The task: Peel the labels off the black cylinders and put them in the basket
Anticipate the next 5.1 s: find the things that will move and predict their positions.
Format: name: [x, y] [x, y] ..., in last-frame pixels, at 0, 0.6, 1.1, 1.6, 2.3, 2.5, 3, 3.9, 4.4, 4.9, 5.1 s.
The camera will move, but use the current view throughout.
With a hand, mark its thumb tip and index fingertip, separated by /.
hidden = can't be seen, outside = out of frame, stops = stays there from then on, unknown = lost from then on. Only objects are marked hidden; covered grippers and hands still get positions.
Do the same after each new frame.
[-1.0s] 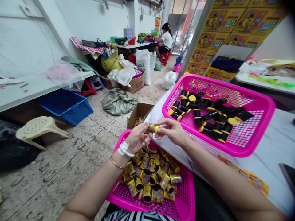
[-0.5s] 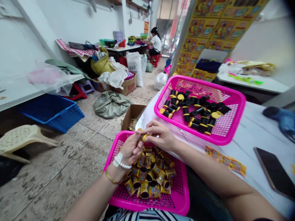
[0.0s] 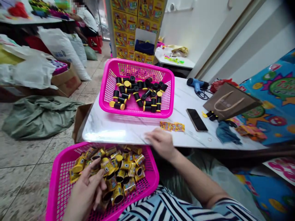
yellow printed label sleeve: [164, 125] [162, 125] [139, 142] [127, 152] [131, 135] stops
yellow printed label sleeve: hidden hidden hidden hidden [143, 131] [136, 139] [122, 148] [92, 144] [102, 117] stops
black cylinder with yellow cap: hidden hidden hidden hidden hidden hidden hidden [118, 108] [110, 106] [107, 113] [108, 113]
left hand: [106, 169]/[103, 161] [116, 163]/[114, 158] [132, 152]/[131, 148] [127, 152]/[126, 159] [126, 131]/[126, 132] [125, 147]/[128, 149] [120, 152]/[121, 151] [89, 143]/[90, 144] [98, 116]/[96, 117] stops
right hand: [147, 138]/[144, 136] [163, 124]/[163, 124] [143, 141]/[140, 140] [126, 156]/[129, 159] [144, 131]/[145, 135] [138, 136]/[140, 144] [126, 150]/[126, 154] [118, 110]/[121, 108] [113, 109]/[113, 102] [110, 115]/[109, 108] [110, 115]/[108, 108]

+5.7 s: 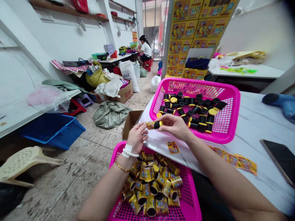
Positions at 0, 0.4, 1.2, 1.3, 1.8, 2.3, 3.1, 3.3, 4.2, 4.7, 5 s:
yellow printed label sleeve: [150, 125] [147, 129] [152, 128] [154, 126] [150, 127] [151, 127] [153, 129] [152, 132] [179, 105] [177, 106] [177, 107]
black cylinder with yellow cap: [157, 125] [151, 129] [153, 129] [155, 126] [151, 127] [152, 127] [154, 129] [152, 132] [179, 106] [178, 107] [177, 107]
left hand: [149, 123]/[147, 122] [155, 129]/[154, 128] [156, 127]/[155, 125] [153, 125]/[153, 125] [154, 130]/[152, 125] [149, 127]/[151, 124] [150, 124]/[151, 130] [150, 126]/[150, 132] [178, 96]/[178, 104] [176, 100]/[178, 108] [176, 99]/[176, 108]
right hand: [159, 130]/[159, 122] [154, 134]/[152, 126] [156, 131]/[155, 125] [156, 130]/[156, 124] [155, 131]/[155, 125] [156, 130]/[155, 127] [155, 131]/[153, 124] [153, 137]/[153, 129] [181, 106]/[183, 104] [180, 106]/[182, 105] [180, 107]/[180, 104]

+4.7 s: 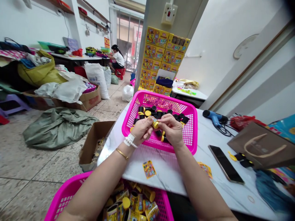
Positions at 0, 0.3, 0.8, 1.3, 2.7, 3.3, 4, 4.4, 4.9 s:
yellow printed label sleeve: [154, 123] [154, 124] [150, 120] [152, 121] [154, 121] [152, 122] [147, 122] hidden hidden
black cylinder with yellow cap: [155, 124] [154, 125] [151, 120] [153, 121] [154, 122] [152, 123] [148, 123] hidden hidden
left hand: [154, 117]/[154, 124] [153, 116]/[152, 125] [154, 117]/[151, 119] [154, 118]/[153, 119] [153, 116]/[152, 124] [152, 115]/[151, 121] [145, 114]/[146, 119] outside/[138, 203] outside
right hand: [158, 124]/[159, 122] [157, 125]/[157, 122] [154, 123]/[155, 117] [155, 123]/[155, 117] [157, 124]/[156, 120] [156, 124]/[155, 122] outside [156, 197]/[151, 187] [152, 164]/[152, 163]

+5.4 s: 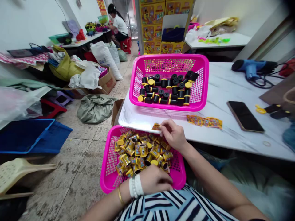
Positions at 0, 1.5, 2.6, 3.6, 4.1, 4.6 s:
yellow printed label sleeve: [157, 126] [142, 141] [131, 134] [130, 128] [130, 126] [130, 119]
black cylinder with yellow cap: hidden hidden [138, 107] [134, 124] [136, 123] [134, 118]
left hand: [171, 183]/[170, 184] [139, 144]/[140, 144] [128, 134]/[130, 134] [128, 127]/[128, 127] [126, 127]/[129, 126] [132, 120]/[133, 119]
right hand: [160, 127]/[160, 128] [145, 142]/[145, 146] [137, 111]/[134, 103] [135, 128]/[133, 121] [135, 130]/[135, 121] [137, 121]/[134, 115]

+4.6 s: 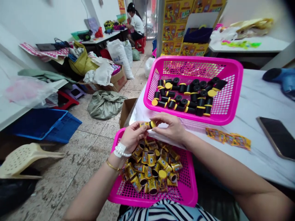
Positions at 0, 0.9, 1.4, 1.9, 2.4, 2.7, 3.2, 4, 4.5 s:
yellow printed label sleeve: [145, 126] [151, 120] [151, 123] [150, 126] [146, 126] [146, 125] [147, 126] [148, 133] [157, 170]
black cylinder with yellow cap: [149, 125] [153, 120] [152, 123] [151, 126] [147, 126] [147, 125] [148, 126] [149, 134] [159, 172]
left hand: [147, 127]/[147, 126] [157, 124]/[153, 117] [154, 127]/[154, 120] [152, 122]/[148, 130] [147, 125]/[146, 128] [149, 128]/[147, 123] [150, 128]/[150, 122] [147, 129]/[150, 136] [155, 163]/[154, 167]
right hand: [153, 129]/[149, 122] [154, 123]/[154, 121] [155, 124]/[154, 123] [152, 131]/[151, 126] [151, 129]/[151, 124] [151, 130]/[151, 124] [151, 128]/[152, 124] [153, 136]/[151, 133] [167, 168]/[163, 162]

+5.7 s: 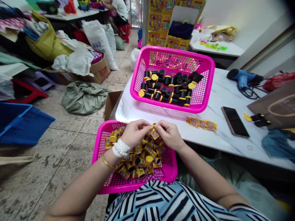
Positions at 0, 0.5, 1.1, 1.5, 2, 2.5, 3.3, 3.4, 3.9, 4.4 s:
yellow printed label sleeve: [154, 126] [155, 131] [142, 125] [131, 115] [130, 112] [128, 112] [130, 114] [130, 113] [128, 113] [127, 114]
black cylinder with yellow cap: hidden hidden hidden [143, 92] [137, 105] [134, 108] [136, 109] [136, 109] [135, 111] [132, 114]
left hand: [154, 127]/[151, 129] [150, 132]/[151, 132] [139, 126]/[140, 127] [130, 115]/[130, 116] [127, 113]/[127, 112] [127, 112]/[126, 111] [130, 112]/[129, 112] [129, 112]/[128, 113] [128, 112]/[128, 113] [131, 113]/[131, 112]
right hand: [154, 125]/[157, 132] [158, 126]/[159, 135] [145, 126]/[147, 130] [144, 95]/[139, 94] [140, 104]/[137, 98] [136, 107]/[138, 105] [137, 107]/[140, 106] [137, 109]/[140, 107] [135, 115]/[137, 109] [134, 119]/[133, 113]

